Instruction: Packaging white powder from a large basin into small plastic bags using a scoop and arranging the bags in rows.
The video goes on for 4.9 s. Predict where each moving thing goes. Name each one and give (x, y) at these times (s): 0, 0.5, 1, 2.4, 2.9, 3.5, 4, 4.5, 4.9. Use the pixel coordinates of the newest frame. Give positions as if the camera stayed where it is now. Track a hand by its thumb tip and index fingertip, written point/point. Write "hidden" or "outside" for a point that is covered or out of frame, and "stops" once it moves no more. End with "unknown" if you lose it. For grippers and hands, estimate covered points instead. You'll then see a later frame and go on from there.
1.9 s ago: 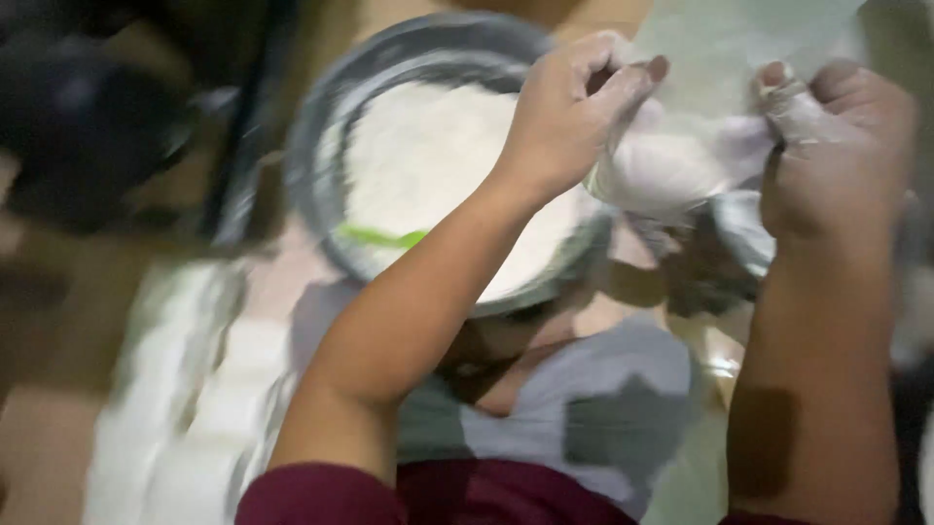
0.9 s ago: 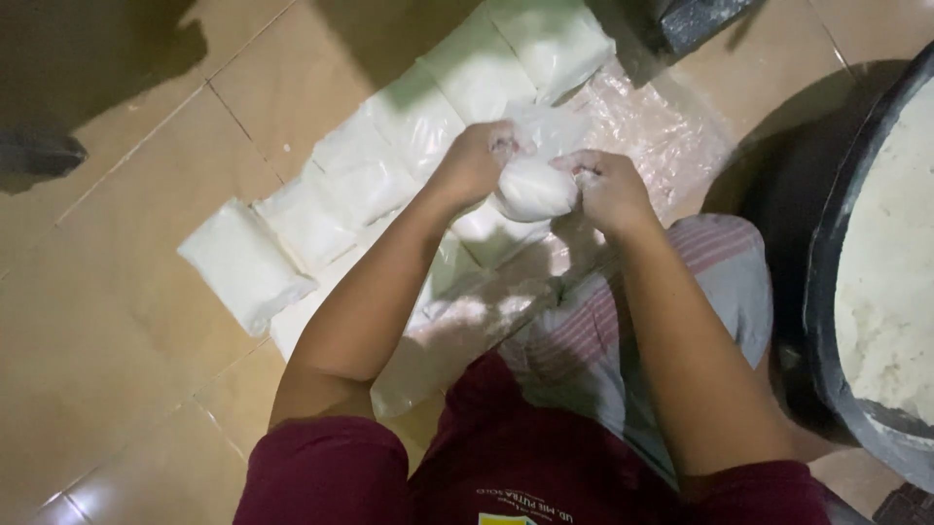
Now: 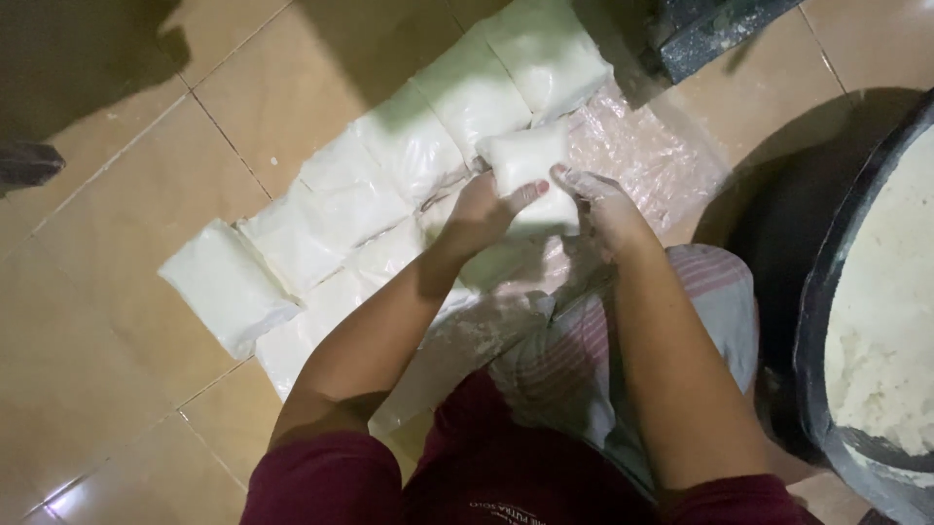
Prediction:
green plastic scoop: hidden hidden hidden (808, 93) (756, 176) (760, 179) (766, 156) stops
left hand: (562, 192)/(531, 185) (526, 192)/(516, 184) (548, 208)/(556, 149) (870, 215)/(862, 199) (834, 303)/(830, 288) (887, 361)/(920, 355) (932, 422)/outside outside outside
right hand: (561, 169)/(562, 189) (552, 202)/(561, 189) (566, 222)/(578, 174) outside outside outside outside outside outside

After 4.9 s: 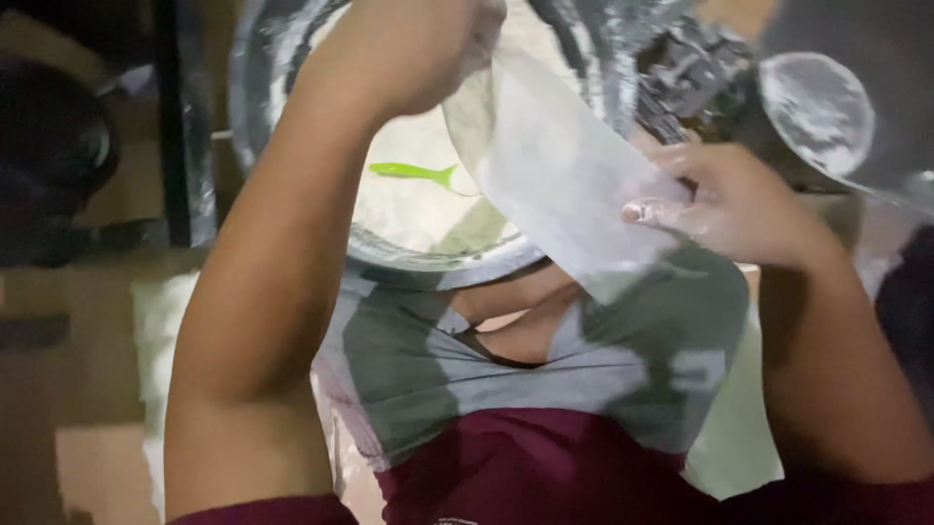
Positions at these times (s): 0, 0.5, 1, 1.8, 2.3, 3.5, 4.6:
green plastic scoop: (426, 175) (426, 175) (436, 174) (452, 172) (452, 183) (450, 155) (452, 116)
small plastic bag of white powder: (569, 182) (426, 106) (437, 149) (497, 102) (533, 71) (517, 61) (456, 124)
left hand: (487, 68)/(484, 52) (454, 193)/(430, 142) (397, 153)/(391, 129) (395, 124)/(402, 125) (406, 171)/(404, 166) (415, 158)/(417, 149) (347, 115)/(350, 115)
right hand: (639, 217)/(651, 202) (457, 134)/(465, 151) (469, 168)/(482, 178) (528, 81)/(528, 60) (571, 51)/(584, 27) (561, 14)/(544, 17) (456, 61)/(468, 96)

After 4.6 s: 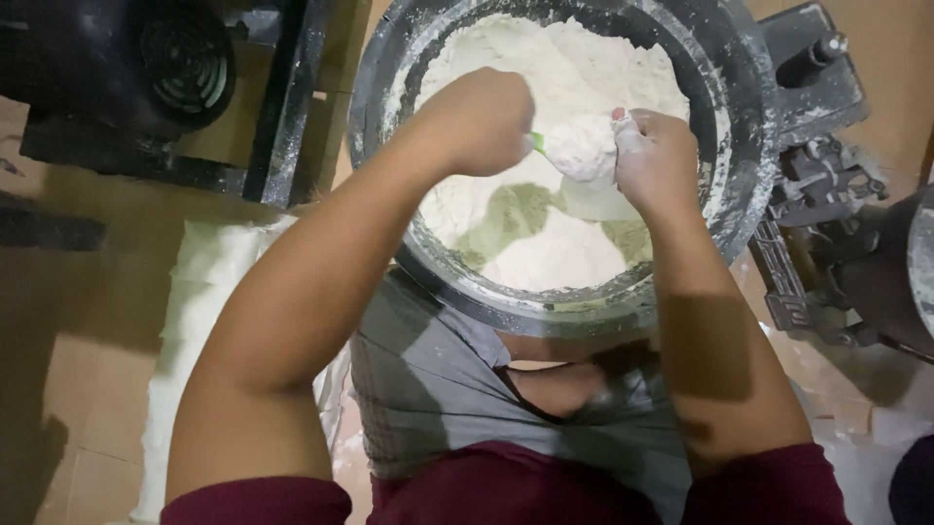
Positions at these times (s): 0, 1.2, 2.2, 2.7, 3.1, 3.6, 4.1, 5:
green plastic scoop: (555, 144) (497, 179) (546, 137) (610, 132) (479, 127) (494, 195) (506, 247) (564, 137)
small plastic bag of white powder: (595, 172) (611, 129) (602, 163) (614, 159) (595, 155) (606, 153) (604, 155) (604, 163)
left hand: (506, 138)/(505, 137) (478, 183)/(477, 182) (487, 139)/(501, 134) (586, 158)/(578, 163) (432, 140)/(433, 135) (447, 214)/(448, 218) (478, 240)/(492, 247) (523, 124)/(519, 123)
right hand: (621, 115)/(617, 150) (656, 96)/(641, 87) (647, 133)/(630, 113) (644, 136)/(633, 121) (646, 131)/(627, 121) (655, 124)/(639, 116) (652, 130)/(634, 122) (649, 141)/(635, 113)

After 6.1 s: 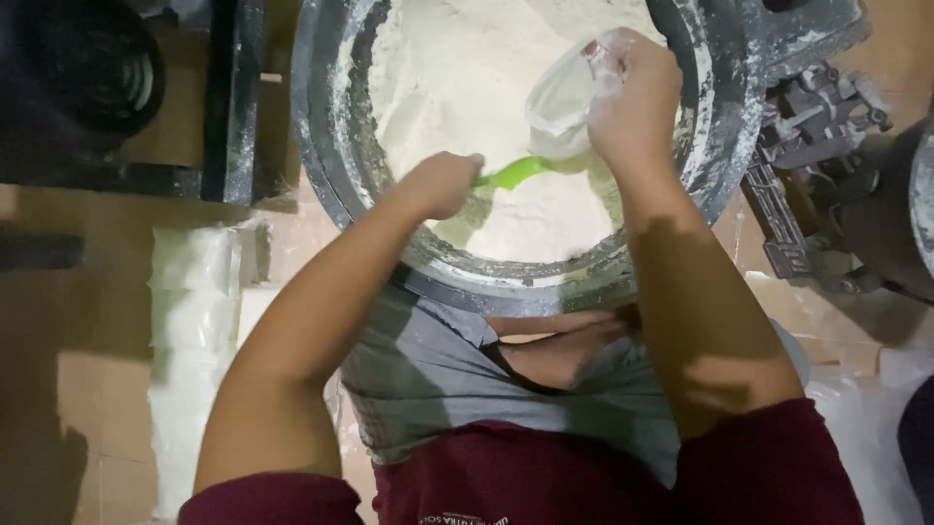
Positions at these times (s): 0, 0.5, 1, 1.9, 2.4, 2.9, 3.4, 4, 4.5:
green plastic scoop: (508, 175) (496, 216) (497, 117) (453, 171) (467, 230) stops
small plastic bag of white powder: (566, 105) (573, 112) (570, 103) (562, 110) (571, 100) (576, 104) (797, 56) outside outside
left hand: (469, 185)/(470, 186) (456, 213)/(472, 215) (433, 122)/(444, 127) (408, 209)/(404, 200) (519, 67)/(525, 62) (519, 27)/(525, 24) (753, 5)/outside outside outside
right hand: (612, 73)/(589, 55) (616, 87)/(597, 72) (600, 87)/(584, 75) (610, 90)/(593, 80) (643, 82)/(630, 64) (658, 59)/(636, 45) outside outside outside

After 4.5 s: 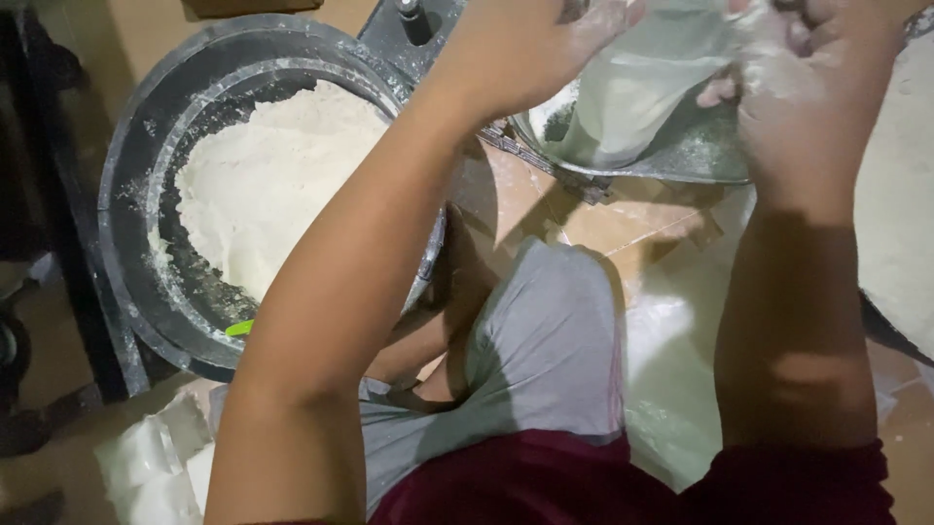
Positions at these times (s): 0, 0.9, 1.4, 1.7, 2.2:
small plastic bag of white powder: (635, 90) (541, 88) (139, 330) outside outside
left hand: (626, 13)/(591, 16) (464, 29)/(473, 63) (6, 372)/(52, 362) outside outside
right hand: (744, 3)/outside outside/(613, 20) (164, 243)/(121, 211) (125, 496)/(114, 498) outside

